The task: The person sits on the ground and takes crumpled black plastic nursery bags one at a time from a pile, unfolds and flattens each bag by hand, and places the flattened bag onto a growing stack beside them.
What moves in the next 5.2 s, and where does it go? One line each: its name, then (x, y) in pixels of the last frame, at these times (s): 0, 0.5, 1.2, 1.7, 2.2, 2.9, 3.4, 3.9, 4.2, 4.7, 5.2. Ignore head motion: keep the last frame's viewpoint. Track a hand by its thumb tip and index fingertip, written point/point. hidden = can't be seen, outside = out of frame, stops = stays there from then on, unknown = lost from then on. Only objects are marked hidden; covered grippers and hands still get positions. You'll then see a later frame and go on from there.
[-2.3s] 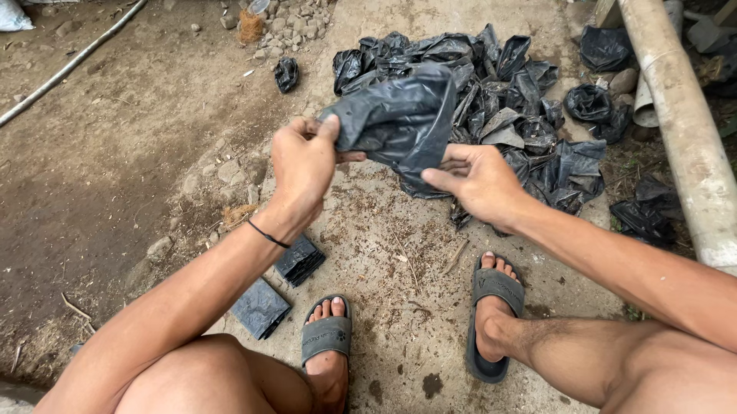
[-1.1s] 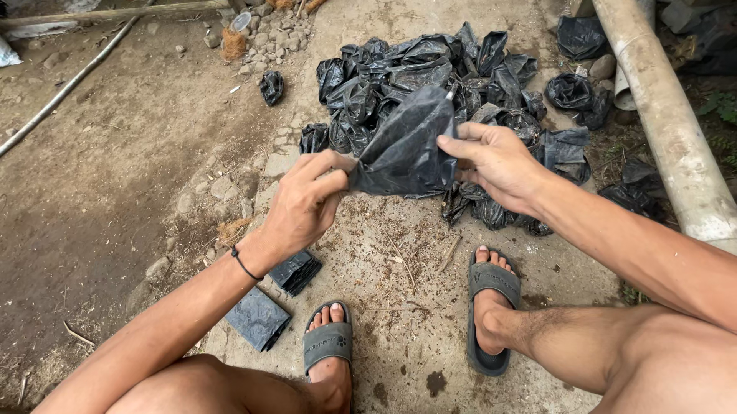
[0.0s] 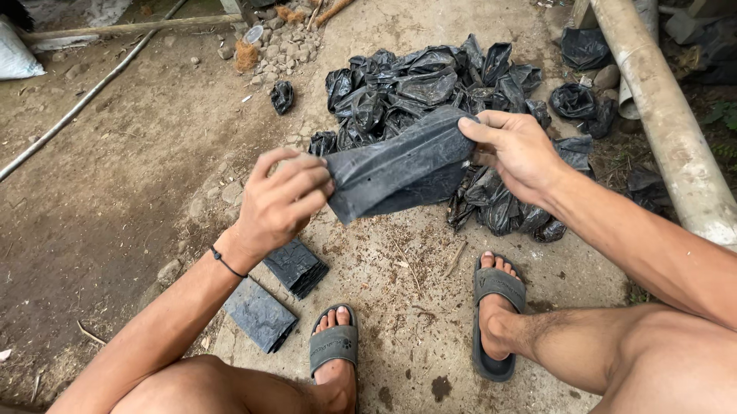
black plastic nursery bag: (398, 167) (407, 155) (386, 146) (384, 138) (386, 137) (383, 140) (373, 168) (401, 220) (375, 199) (367, 178) (367, 169)
left hand: (324, 193)/(319, 195) (335, 173)/(329, 168) (317, 140)/(302, 149) (311, 147)/(319, 148) (313, 154)/(320, 160) (308, 143)/(313, 156) (322, 154)/(319, 150) (375, 165)/(372, 161) (337, 140)/(335, 136) (307, 130)/(304, 130) (288, 123)/(283, 123)
right hand: (462, 119)/(459, 132) (455, 148)/(446, 141) (454, 174)/(452, 157) (451, 164)/(452, 147) (445, 166)/(448, 162) (457, 168)/(456, 158) (450, 178)/(461, 125) (399, 204)/(398, 200) (429, 228)/(428, 221) (435, 195)/(429, 168) (432, 175)/(426, 150)

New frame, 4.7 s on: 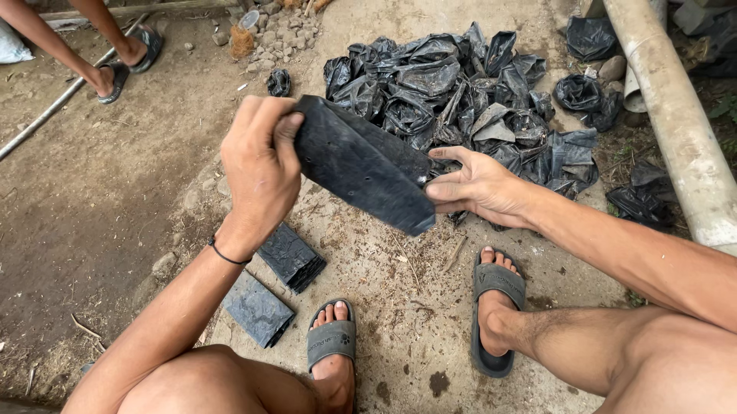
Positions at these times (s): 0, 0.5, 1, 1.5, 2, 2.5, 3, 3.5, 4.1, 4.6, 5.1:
black plastic nursery bag: (363, 164) (362, 155) (377, 141) (377, 143) (382, 163) (378, 188) (374, 172) (405, 189) (380, 177) (396, 201) (362, 174)
left hand: (295, 110)/(292, 109) (273, 101)/(268, 101) (285, 111)/(281, 110) (282, 114)/(284, 114) (307, 119)/(308, 117) (344, 124)/(339, 122) (317, 135)/(306, 118) (363, 156)/(365, 113) (339, 122)/(334, 116) (378, 153)/(374, 145) (348, 129)/(347, 126)
right hand: (436, 184)/(430, 155) (433, 162)/(427, 135) (438, 141)/(425, 127) (469, 125)/(457, 125) (463, 115)/(465, 97) (414, 211)/(422, 212) (433, 159)/(435, 121) (417, 161)/(410, 151) (444, 213)/(447, 213) (400, 171)/(401, 160) (447, 229)/(445, 178)

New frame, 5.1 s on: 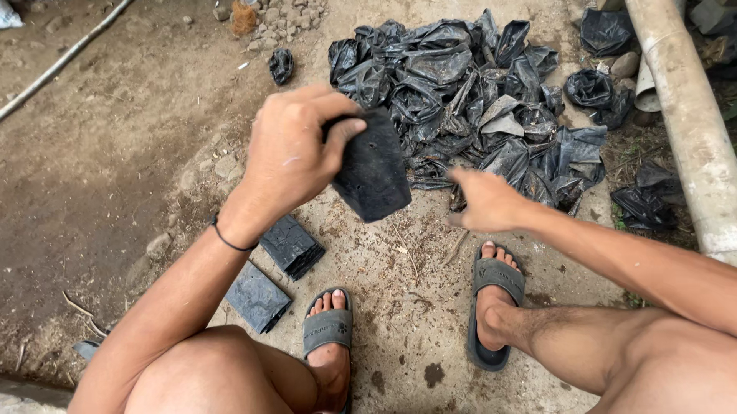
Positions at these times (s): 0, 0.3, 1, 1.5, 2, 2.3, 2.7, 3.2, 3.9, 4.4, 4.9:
black plastic nursery bag: (368, 167) (394, 207) (357, 148) (314, 163) (269, 224) (277, 239) (278, 238) (267, 236) (269, 239) (275, 232) (275, 232)
left hand: (358, 121)/(356, 118) (388, 152)/(390, 142) (324, 135)/(319, 124) (256, 147)/(256, 143) (193, 201)/(199, 203) (211, 240)/(214, 239) (230, 251)/(232, 250) (238, 241)/(239, 249) (249, 245)/(267, 250) (242, 281)/(251, 291) (253, 271)/(260, 277)
right hand: (447, 223)/(447, 172) (398, 184)/(392, 163) (403, 183)/(408, 181) (376, 180)/(375, 177) (303, 247)/(304, 248) (309, 250)/(312, 255) (312, 246)/(314, 250) (290, 217)/(304, 213) (275, 224)/(293, 228) (380, 214)/(387, 211) (578, 163)/(583, 148)

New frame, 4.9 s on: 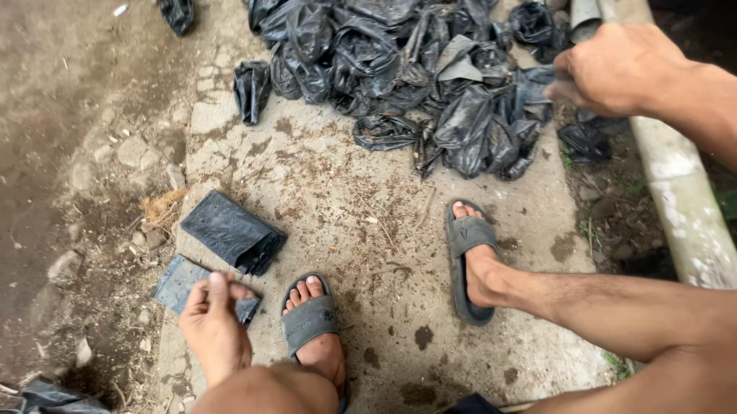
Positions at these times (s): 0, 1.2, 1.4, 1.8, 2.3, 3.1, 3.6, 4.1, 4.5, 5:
dusty torn black nursery bag: (464, 127) (464, 127) (464, 127) (447, 93) (448, 21) (390, 75) (399, 68) (406, 47) (416, 26) (412, 36)
left hand: (213, 275)/(225, 280) (466, 32)/(462, 45) (430, 41)/(422, 52) (419, 58)/(409, 14) (428, 43)/(406, 29) (388, 21)/(371, 15) (342, 26)/(340, 12) (357, 35)/(350, 31) (361, 17)/(348, 34) (349, 42)/(344, 40)
right hand: (561, 101)/(562, 84) (514, 66)/(511, 64) (476, 96)/(497, 97) (469, 71)/(472, 62) (486, 17)/(490, 14) (445, 51)/(440, 20) (465, 24)/(464, 23) (469, 9)/(476, 11) outside/(486, 4) (477, 8)/(493, 5)

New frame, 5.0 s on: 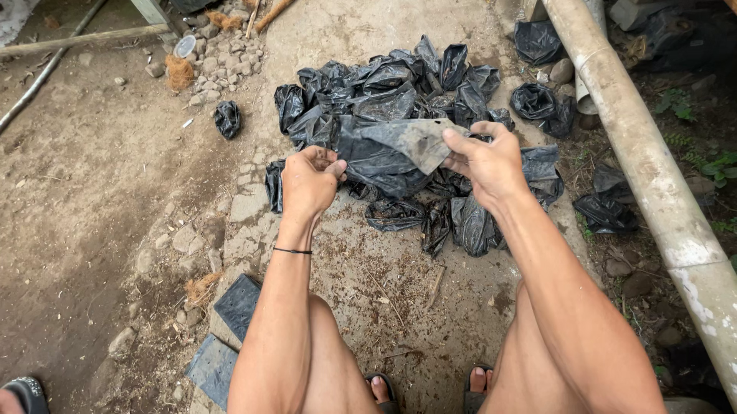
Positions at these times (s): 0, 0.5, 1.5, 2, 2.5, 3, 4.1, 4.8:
dusty torn black nursery bag: (397, 154) (383, 173) (392, 151) (385, 164) (381, 174) (380, 154) outside (123, 412)
left hand: (342, 165)/(339, 163) (332, 165)/(326, 155) (352, 182)/(332, 162) (326, 155)/(321, 164) (336, 148)/(338, 153) (316, 147)/(316, 151) outside (227, 319)/(231, 312)
right hand: (447, 134)/(465, 126) (440, 149)/(441, 140) (449, 137)/(453, 130) (441, 138)/(442, 128) (425, 148)/(425, 138) (435, 133)/(435, 123) unknown

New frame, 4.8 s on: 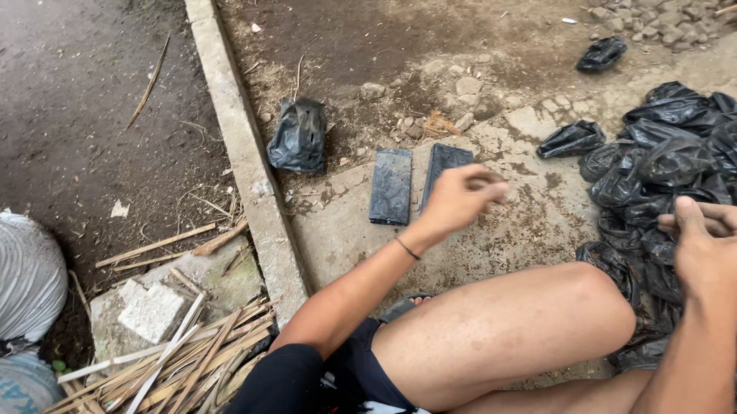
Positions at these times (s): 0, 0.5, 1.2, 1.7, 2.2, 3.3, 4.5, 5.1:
dusty torn black nursery bag: (298, 136) (298, 136) (298, 136) (298, 136) (298, 136) (298, 136) (355, 137) (402, 161)
left hand: (506, 186)/(504, 186) (588, 233)/(575, 228) (682, 161)/(670, 154) (719, 165)/(703, 169) outside/(710, 202) (371, 189)/(367, 205) (358, 133)/(354, 132) (432, 163)/(437, 137)

